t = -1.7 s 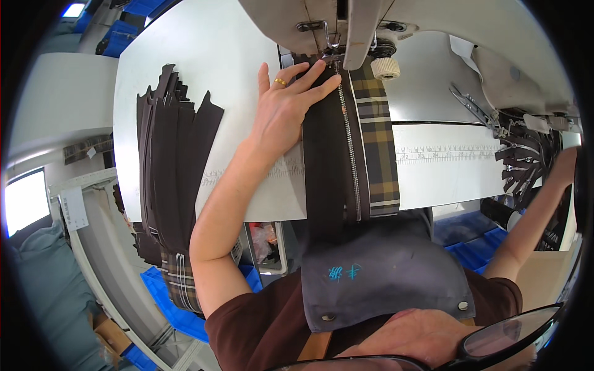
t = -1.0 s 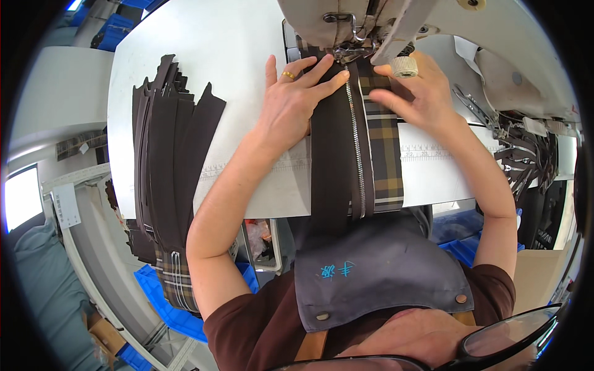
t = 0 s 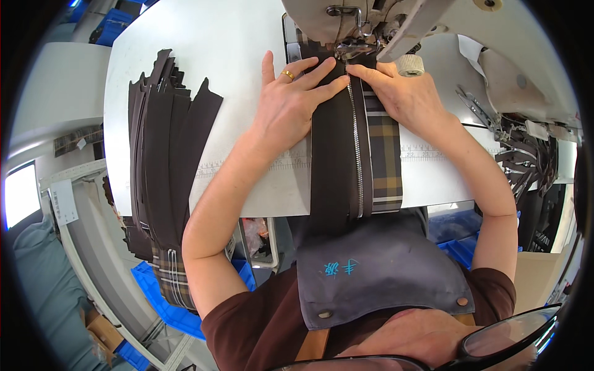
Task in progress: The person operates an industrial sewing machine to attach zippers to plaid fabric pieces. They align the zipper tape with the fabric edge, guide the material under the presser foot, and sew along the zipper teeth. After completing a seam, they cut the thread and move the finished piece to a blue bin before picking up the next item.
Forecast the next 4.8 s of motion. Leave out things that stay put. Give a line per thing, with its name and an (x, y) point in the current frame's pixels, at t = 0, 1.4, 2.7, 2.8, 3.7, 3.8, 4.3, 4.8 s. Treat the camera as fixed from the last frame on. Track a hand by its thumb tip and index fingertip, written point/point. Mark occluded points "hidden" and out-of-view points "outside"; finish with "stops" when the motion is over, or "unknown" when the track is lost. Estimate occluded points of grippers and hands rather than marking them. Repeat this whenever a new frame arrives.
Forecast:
plaid fabric panel: (384, 141) (387, 140) (390, 148) (392, 148) (388, 154) (388, 154) (387, 145) (385, 141)
brown zipper with metal teeth: (357, 144) (369, 149) (368, 151) (369, 151) (359, 160) (359, 160) (358, 151) (357, 147)
left hand: (316, 96)/(345, 79) (328, 188)/(341, 179) (336, 201)/(343, 190) (336, 199)/(344, 189) (331, 205)/(339, 192) (330, 203)/(343, 190) (319, 204)/(339, 190) (337, 97)/(343, 77)
right hand: (378, 85)/(354, 69) (379, 226)/(369, 208) (366, 207)/(359, 199) (368, 204)/(360, 197) (360, 228)/(357, 222) (360, 228)/(358, 222) (369, 208)/(359, 192) (374, 212)/(358, 197)

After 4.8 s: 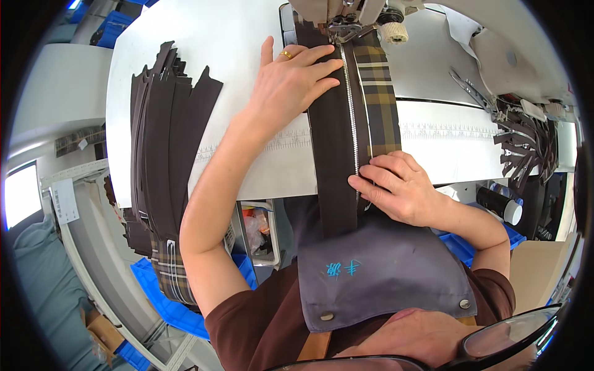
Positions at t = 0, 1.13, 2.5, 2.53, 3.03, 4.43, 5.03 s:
plaid fabric panel: (381, 121) (380, 109) (359, 117) (357, 117) (351, 101) (352, 105) (346, 104)
brown zipper with metal teeth: (354, 128) (353, 123) (344, 63) (344, 61) (342, 49) stops
dark brown fabric strip: (332, 130) (331, 126) (316, 46) (316, 44) (311, 35) stops
left hand: (332, 81)/(337, 62) (329, 91)/(329, 68) (332, 90)/(333, 68) (333, 90)/(333, 69) (323, 66)/(329, 54) (328, 61)/(334, 49) (322, 59)/(329, 50)
right hand: (374, 194)/(356, 178) (373, 193)/(357, 179) (358, 102)/(346, 79) (357, 98)/(346, 76) (365, 68)/(360, 56) (362, 39)/(357, 50) (351, 58)/(349, 48)

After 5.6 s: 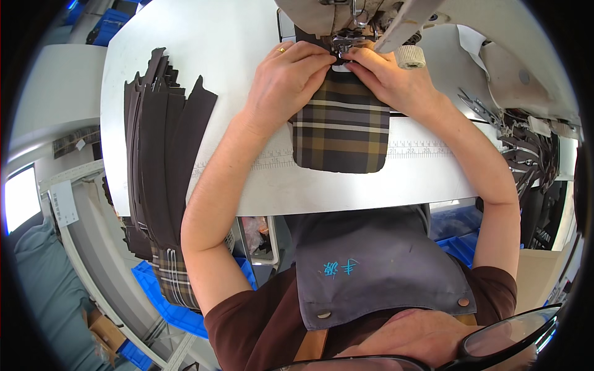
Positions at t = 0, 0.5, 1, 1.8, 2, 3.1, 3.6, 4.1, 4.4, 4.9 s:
plaid fabric panel: (342, 116) (339, 117) (326, 103) (332, 118) (327, 123) (347, 114) (346, 111) stops
dark brown fabric strip: (313, 38) (310, 31) (308, 49) hidden hidden (313, 42) (311, 38) (309, 37) (309, 39) (309, 42)
left hand: (323, 66)/(331, 57) (329, 61)/(330, 52) (327, 54)/(329, 47) (324, 55)/(322, 48) (322, 56)/(321, 49) (316, 72)/(333, 61) (312, 66)/(329, 58) stops
right hand: (351, 67)/(351, 56) (343, 64)/(351, 61) (342, 131)/(334, 111) (338, 139)/(325, 94) (330, 147)/(316, 91) (369, 75)/(345, 63) (368, 72)/(346, 59) (368, 67)/(347, 56) stops

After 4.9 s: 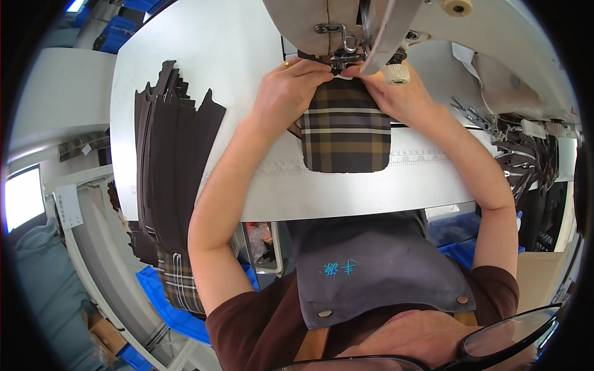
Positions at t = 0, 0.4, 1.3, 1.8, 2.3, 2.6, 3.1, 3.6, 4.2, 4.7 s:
plaid fabric panel: (346, 121) (340, 115) (327, 111) (257, 16) (247, 157) (273, 157) (318, 140) (327, 164) (327, 148) (328, 152)
brown zipper with metal teeth: (336, 70) hidden hidden hidden (251, 181) (293, 167) (349, 153) (351, 161) (357, 155) (358, 156)
dark brown fabric strip: (311, 58) (313, 59) hidden hidden (275, 182) (316, 171) (372, 162) (374, 168) (379, 156) (381, 157)
left hand: (312, 78)/(330, 72) (272, 18)/(270, 7) (279, 8)/(277, 2) outside (223, 250)/(227, 232) (295, 263)/(295, 237) (349, 197)/(350, 163) (316, 143)/(329, 124) (322, 70)/(323, 57) (337, 98)/(342, 79)
right hand: (367, 78)/(350, 71) (362, 109)/(362, 87) (364, 125)/(358, 97) (361, 108)/(359, 73) (368, 63)/(368, 44) (363, 89)/(359, 63) (378, 107)/(368, 90) (360, 130)/(348, 122) (365, 100)/(355, 89) (365, 98)/(354, 88)

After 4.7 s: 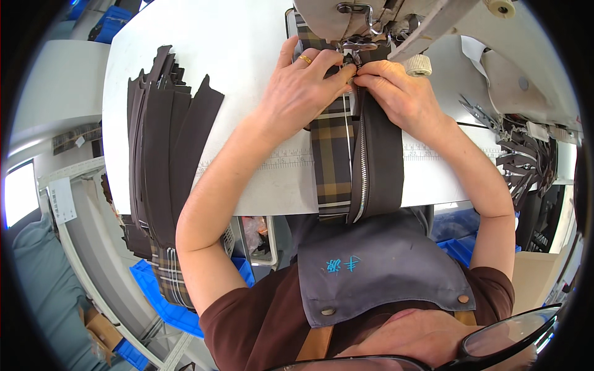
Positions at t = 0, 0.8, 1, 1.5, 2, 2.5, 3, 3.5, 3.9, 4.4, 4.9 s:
plaid fabric panel: (331, 144) (329, 143) (329, 143) (334, 138) (333, 139) (330, 145) (330, 148) (330, 148) (329, 148) (329, 132) (330, 130)
dark brown fabric strip: (386, 150) (384, 149) (384, 149) (381, 150) (381, 150) (380, 151) (383, 153) (383, 153) (382, 149) (387, 151) (384, 135)
left hand: (342, 88)/(349, 68) (337, 91)/(341, 70) (334, 78)/(322, 56) (316, 71)/(325, 62) (307, 89)/(304, 78) (338, 82)/(335, 63) (340, 92)/(342, 72) (339, 92)/(341, 72) (337, 101)/(342, 78) (339, 179)/(350, 161) (333, 167)/(346, 159)
right hand: (372, 89)/(361, 78) (374, 94)/(362, 79) (374, 94)/(362, 79) (371, 89)/(359, 77) (373, 95)/(361, 80) (372, 95)/(360, 80) (369, 98)/(360, 85) (368, 98)/(361, 86) (373, 94)/(370, 83) (362, 102)/(355, 82) (405, 198)/(377, 173)

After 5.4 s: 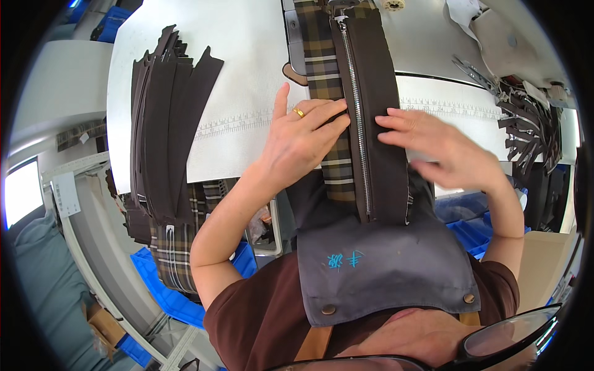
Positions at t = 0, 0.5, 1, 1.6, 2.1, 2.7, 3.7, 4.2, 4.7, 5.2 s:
plaid fabric panel: (327, 91) (330, 104) (331, 106) (332, 111) (335, 109) (336, 101) (328, 103) (330, 105) (352, 172) (344, 157)
brown zipper with metal teeth: (359, 116) (361, 112) (360, 111) (359, 107) (365, 112) (364, 114) (358, 110) (359, 110) (359, 110) (357, 103)
dark brown fabric strip: (382, 107) (386, 119) (385, 119) (385, 133) (388, 115) (387, 118) (382, 116) (384, 118) (384, 122) (383, 117)
dark brown fabric strip: (187, 116) (187, 116) (187, 116) (187, 116) (187, 116) (247, 149) (276, 147) (283, 169) (328, 120) (320, 114)
left hand: (335, 130)/(345, 120) (340, 157)/(347, 145) (333, 56)/(340, 41) (330, 48)/(340, 35) (338, 47)/(342, 36) (298, 162)/(303, 132) (275, 150)/(279, 118) (260, 161)/(284, 129) (317, 62)/(336, 41) (319, 53)/(334, 37)
right hand: (410, 150)/(381, 124) (356, 73)/(350, 51) (356, 81)/(349, 51) (358, 113)/(353, 49) (360, 77)/(355, 47) (360, 75)/(354, 47) (352, 74)/(350, 48) (354, 78)/(352, 51) (357, 84)/(355, 55) (356, 85)/(354, 55)

